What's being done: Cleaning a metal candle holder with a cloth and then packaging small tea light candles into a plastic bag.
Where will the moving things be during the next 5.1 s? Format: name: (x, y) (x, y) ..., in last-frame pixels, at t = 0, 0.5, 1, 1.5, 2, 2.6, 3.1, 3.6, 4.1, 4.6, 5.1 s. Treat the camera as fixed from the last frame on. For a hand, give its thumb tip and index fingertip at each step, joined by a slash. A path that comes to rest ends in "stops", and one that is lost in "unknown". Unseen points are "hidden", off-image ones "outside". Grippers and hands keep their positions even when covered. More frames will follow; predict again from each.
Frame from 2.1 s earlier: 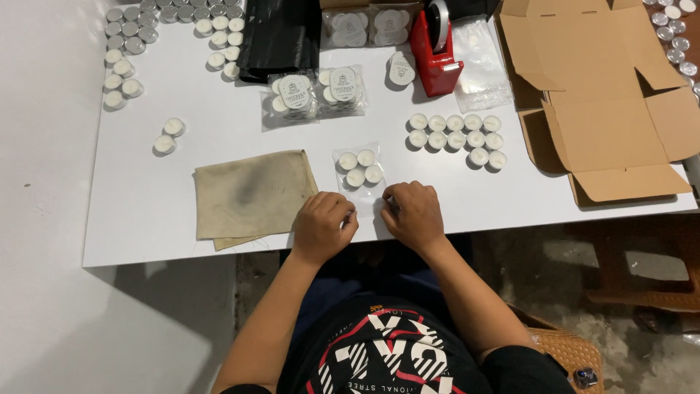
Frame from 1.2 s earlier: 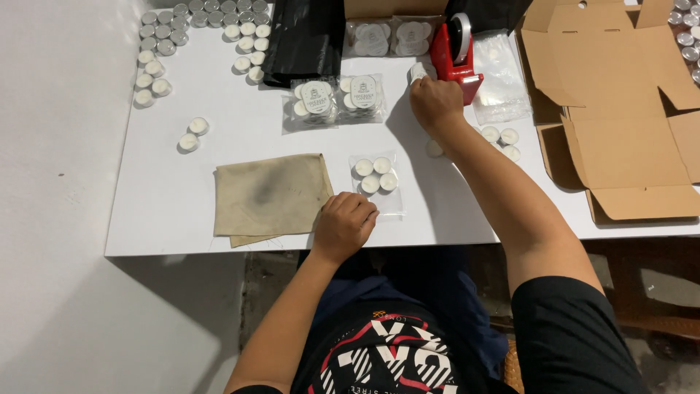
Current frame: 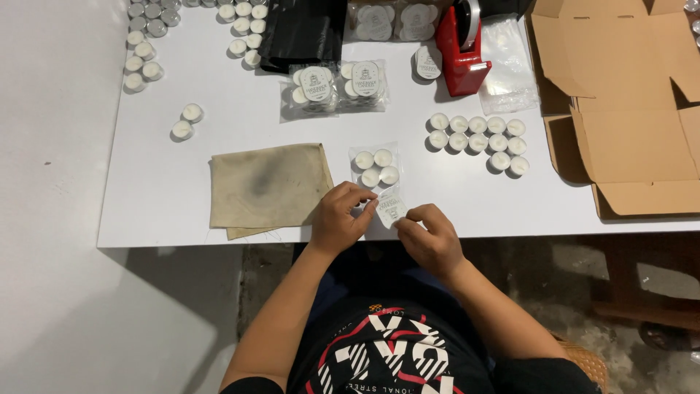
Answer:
clear plastic bag of four tea lights: (375, 172) (373, 170) (371, 170) (369, 170) (371, 170) (371, 170) (371, 170) (365, 167) (362, 167) stops
oval printed paper label: (390, 209) (381, 181) (380, 180) (378, 182) (392, 232) (413, 211) (392, 221) (384, 201) (376, 183) (371, 181) (364, 171)
left hand: (375, 200)/(375, 199) (378, 203)/(379, 200) (378, 203)/(379, 201) (375, 199)/(375, 197) (389, 223)/(391, 216) (377, 218)/(371, 188) (374, 199)/(375, 198) stops
right hand: (398, 217)/(400, 226) (386, 201)/(387, 205) (390, 198)/(393, 203) (396, 198)/(391, 202) (406, 220)/(402, 218) (419, 209)/(421, 204) (398, 223)/(396, 217) (392, 201)/(402, 202) (392, 209)/(398, 195) (386, 207)/(397, 191) (380, 194)/(385, 179)

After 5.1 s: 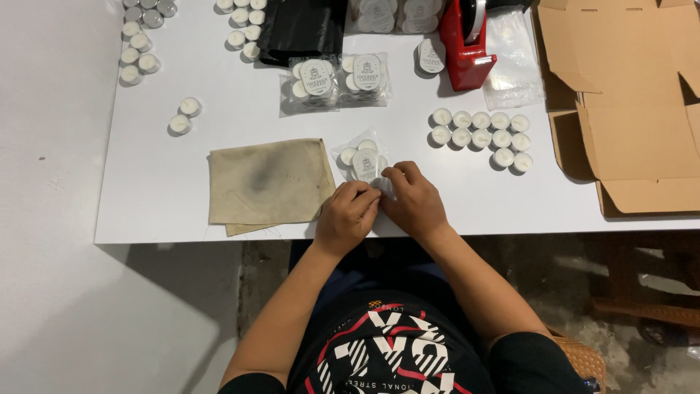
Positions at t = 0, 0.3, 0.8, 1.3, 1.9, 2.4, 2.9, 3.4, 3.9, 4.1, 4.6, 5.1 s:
clear plastic bag of four tea lights: (362, 162) (362, 163) (363, 163) (364, 164) (368, 162) (369, 169) (383, 180) (383, 189) (386, 195) (387, 196) (386, 200) (390, 201)
left hand: (375, 196)/(380, 195) (372, 196)/(379, 194) (362, 199)/(370, 198) (375, 188)/(367, 185) (375, 184)/(366, 180) (345, 201)/(364, 190) (363, 184)/(369, 182) (364, 162)/(365, 162) (370, 177)/(368, 162) (371, 177)/(373, 165) (361, 183)/(368, 181) (390, 222)/(389, 198)
right hand: (382, 190)/(387, 175) (385, 190)/(388, 174) (385, 186)/(392, 175) (393, 196)/(396, 192) (391, 197)/(394, 196) (411, 205)/(400, 188) (409, 180)/(400, 181) (402, 170)/(406, 151) (407, 175)/(407, 165) (409, 179)/(407, 171) (415, 184)/(406, 181) (408, 198)/(403, 193)

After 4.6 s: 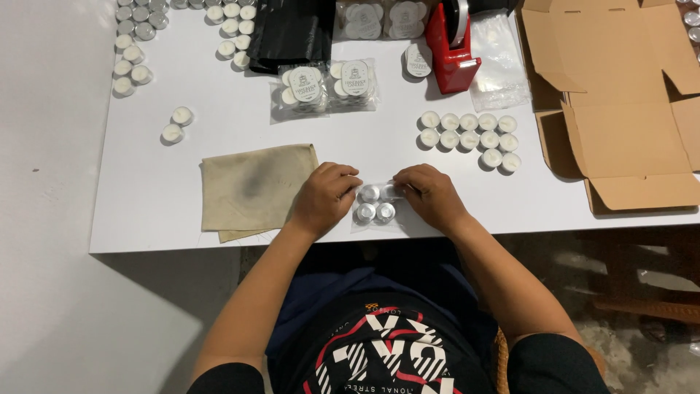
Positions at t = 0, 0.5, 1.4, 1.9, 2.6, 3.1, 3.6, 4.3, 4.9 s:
left hand: (351, 186)/(359, 184) (381, 224)/(379, 200) (375, 220)/(377, 204) (375, 220)/(377, 204) (374, 219)/(375, 204) (374, 219)/(372, 203) (364, 220)/(365, 208) (374, 220)/(365, 208) (370, 225)/(364, 202)
right hand: (406, 186)/(396, 183) (398, 199)/(393, 195) (478, 43)/(471, 52) (472, 50)/(469, 62) (474, 86)/(482, 91) (384, 191)/(383, 189) (373, 198)/(379, 189) (385, 222)/(398, 204) (378, 223)/(380, 178)

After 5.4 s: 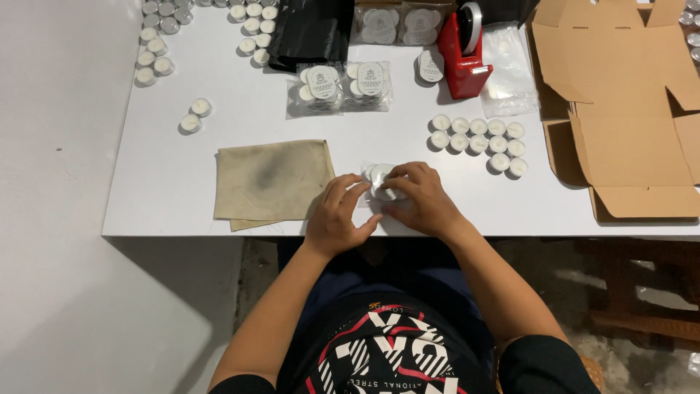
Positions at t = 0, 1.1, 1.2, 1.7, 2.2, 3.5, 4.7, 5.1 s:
clear plastic bag of four tea lights: (382, 183) (387, 179) (384, 176) (380, 185) (387, 187) (386, 184) (372, 127) (372, 127)
oval printed paper label: (383, 180) (384, 178) (380, 175) (378, 185) (385, 187) (385, 184) (371, 125) (371, 125)
left hand: (380, 217)/(368, 185) (371, 161)/(385, 164) (364, 161)/(377, 160) (361, 165)/(381, 162) (366, 170)/(385, 166) (364, 176)/(370, 158) (382, 200)/(376, 190) (386, 200)/(380, 191)
right hand: (386, 206)/(384, 187) (400, 203)/(413, 150) (413, 184)/(418, 152) (400, 191)/(400, 190) (407, 168)/(400, 175) (408, 164)/(397, 163) (450, 113)/(448, 102) (523, 106)/(517, 92)

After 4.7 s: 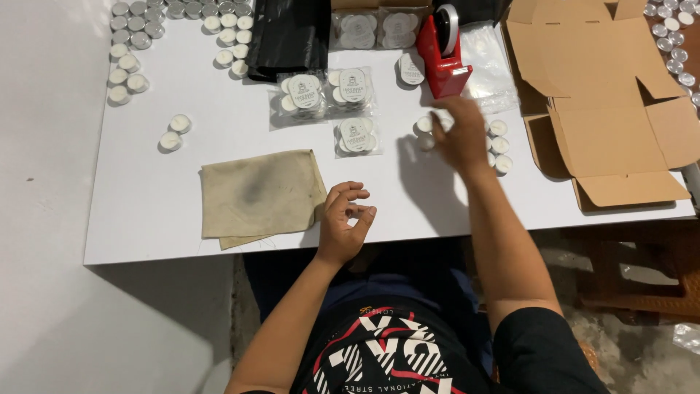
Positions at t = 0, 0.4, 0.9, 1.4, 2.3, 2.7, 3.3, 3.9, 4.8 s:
clear plastic bag: (489, 71) (489, 71) (487, 73) (490, 81) (450, 171) (387, 193) (397, 190) (373, 184) (374, 179)
white tea light candle: (445, 142) (445, 142) (445, 142) (445, 142) (445, 142) (445, 142) (445, 142) (445, 142) (415, 206)
left hand: (373, 208)/(366, 197) (377, 207)/(370, 198) (376, 210)/(373, 198) (377, 209)/(374, 198) (407, 230)/(377, 169) (364, 195)/(362, 192) (388, 212)/(388, 200) (363, 203)/(367, 201) (383, 208)/(375, 205)
right hand: (433, 115)/(431, 105) (504, 104)/(497, 90) (507, 86)/(502, 95) (505, 88)/(503, 88) (465, 172)/(473, 143) (417, 192)/(410, 183) (393, 201)/(399, 208) (410, 191)/(413, 179) (408, 220)/(416, 208)

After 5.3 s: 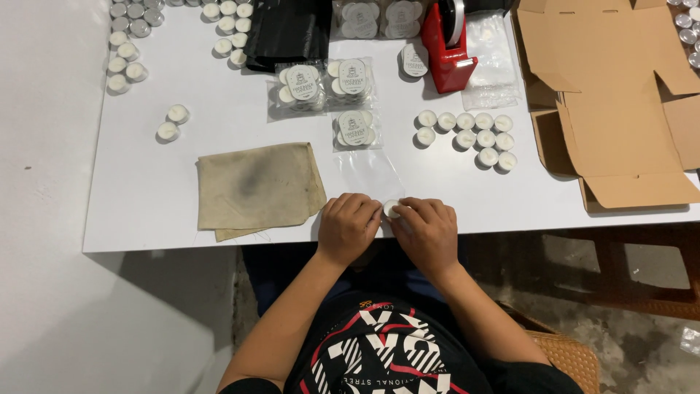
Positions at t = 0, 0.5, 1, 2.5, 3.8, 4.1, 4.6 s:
white tea light candle: (393, 209) (393, 203) (354, 164) stops
white tea light candle: (424, 136) (424, 136) (422, 139) (368, 164) stops
white tea light candle: (465, 139) (465, 139) (465, 139) (465, 139) (389, 206) (391, 206) (354, 182)
right hand: (394, 217)/(396, 208) (401, 213)/(398, 198) (429, 153)/(425, 131) (393, 215)/(392, 205) (387, 212)/(389, 207) (393, 213)/(391, 202) (396, 214)/(392, 203)

